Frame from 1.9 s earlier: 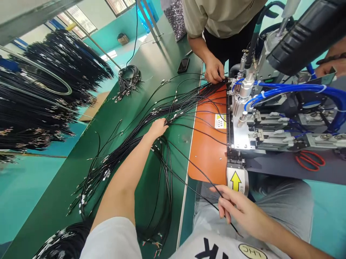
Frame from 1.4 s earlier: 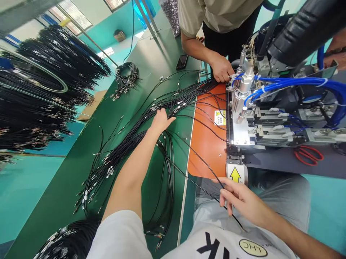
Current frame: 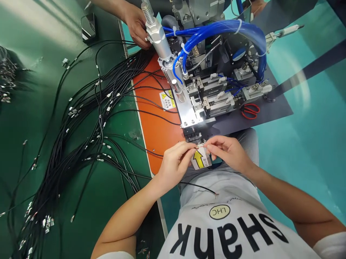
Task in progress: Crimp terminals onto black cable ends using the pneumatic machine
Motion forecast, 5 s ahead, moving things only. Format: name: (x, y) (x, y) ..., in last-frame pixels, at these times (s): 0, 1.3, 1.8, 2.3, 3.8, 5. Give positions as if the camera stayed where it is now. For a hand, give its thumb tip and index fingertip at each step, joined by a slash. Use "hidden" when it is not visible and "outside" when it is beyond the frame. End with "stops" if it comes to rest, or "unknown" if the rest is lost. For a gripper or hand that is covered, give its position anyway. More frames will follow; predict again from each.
black cable: (150, 152) (152, 153) (152, 155) (154, 156) stops
right hand: (208, 148)/(205, 149) (199, 151)/(200, 150) (199, 152)/(199, 153) (201, 147)/(202, 150) (200, 151)/(201, 148) (201, 148)/(201, 150)

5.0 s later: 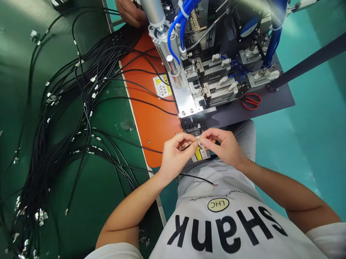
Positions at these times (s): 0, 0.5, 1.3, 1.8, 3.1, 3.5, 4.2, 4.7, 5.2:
black cable: (150, 150) (150, 149) (150, 150) (152, 151) (151, 132) stops
left hand: (200, 143)/(197, 143) (199, 142)/(197, 143) (198, 141)/(196, 143) (199, 142)/(197, 143) (185, 133)/(193, 126) stops
right hand: (201, 141)/(201, 143) (202, 142)/(199, 141) (201, 139)/(200, 141) (201, 138)/(200, 140) (200, 121)/(201, 124) (201, 122)/(201, 125) stops

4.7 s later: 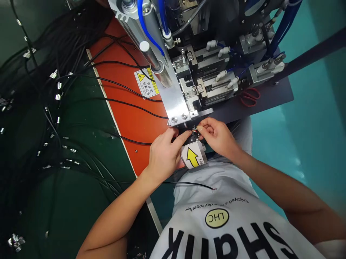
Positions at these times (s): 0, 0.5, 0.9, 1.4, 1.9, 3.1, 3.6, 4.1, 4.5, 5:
black cable: (136, 142) (135, 141) (135, 141) (135, 142) (135, 140) (134, 134) (127, 110) stops
black cable: (176, 183) (176, 183) (176, 183) (176, 183) (176, 183) (176, 183) (173, 185) (184, 169) (181, 155) (143, 189)
left hand: (180, 141)/(189, 132) (179, 141)/(189, 133) (178, 142)/(187, 135) (178, 141)/(187, 135) (178, 143)/(185, 134) (166, 155)/(165, 137) (154, 199)/(158, 192) (161, 196)/(163, 184) (179, 170)/(181, 159) (185, 171)/(192, 165)
right hand: (200, 128)/(199, 129) (199, 129)/(199, 130) (194, 127)/(194, 129) (195, 125)/(198, 130) (201, 128)/(199, 129) (213, 123)/(206, 129) unknown

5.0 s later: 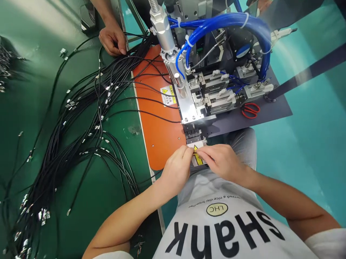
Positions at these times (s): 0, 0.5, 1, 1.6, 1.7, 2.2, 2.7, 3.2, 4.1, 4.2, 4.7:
black cable: (156, 174) (155, 170) (155, 171) (156, 169) (156, 167) (155, 166) (153, 170) (154, 170) (155, 173) stops
left hand: (191, 157)/(196, 154) (192, 150)/(198, 146) (192, 150)/(197, 147) (191, 151)/(197, 146) (190, 152)/(196, 146) (191, 152)/(197, 150) (192, 148)/(198, 151) (194, 147)/(196, 147) (197, 142)/(195, 144) (197, 142)/(194, 145) (198, 145)/(195, 149)
right hand: (201, 153)/(200, 157) (205, 142)/(203, 144) (201, 149)/(201, 145) (205, 144)/(205, 145) (208, 144)/(206, 145) (206, 146)/(207, 149) (201, 144)/(201, 146) (200, 145)/(201, 147) (198, 147)/(199, 147) (198, 147)/(199, 146) (202, 145)/(203, 148)

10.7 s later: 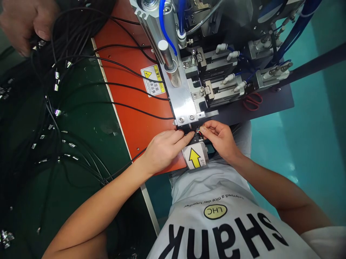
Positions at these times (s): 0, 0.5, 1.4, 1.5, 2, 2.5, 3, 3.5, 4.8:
black cable: (137, 155) (138, 155) (138, 155) (139, 155) (139, 156) (138, 157) (142, 161) (143, 152) (119, 113)
left hand: (183, 140)/(192, 133) (183, 141)/(192, 133) (184, 141)/(193, 133) (184, 141)/(193, 133) (184, 141)/(193, 133) (183, 141)/(193, 134) (183, 143)/(191, 135) (173, 159)/(171, 141) (151, 138)/(155, 119)
right hand: (200, 128)/(201, 131) (200, 129)/(201, 131) (205, 130)/(206, 129) (203, 134)/(205, 133) (203, 127)/(202, 130) (202, 129)/(201, 131) (210, 135)/(201, 130) (202, 128)/(203, 129) (225, 129)/(218, 132)

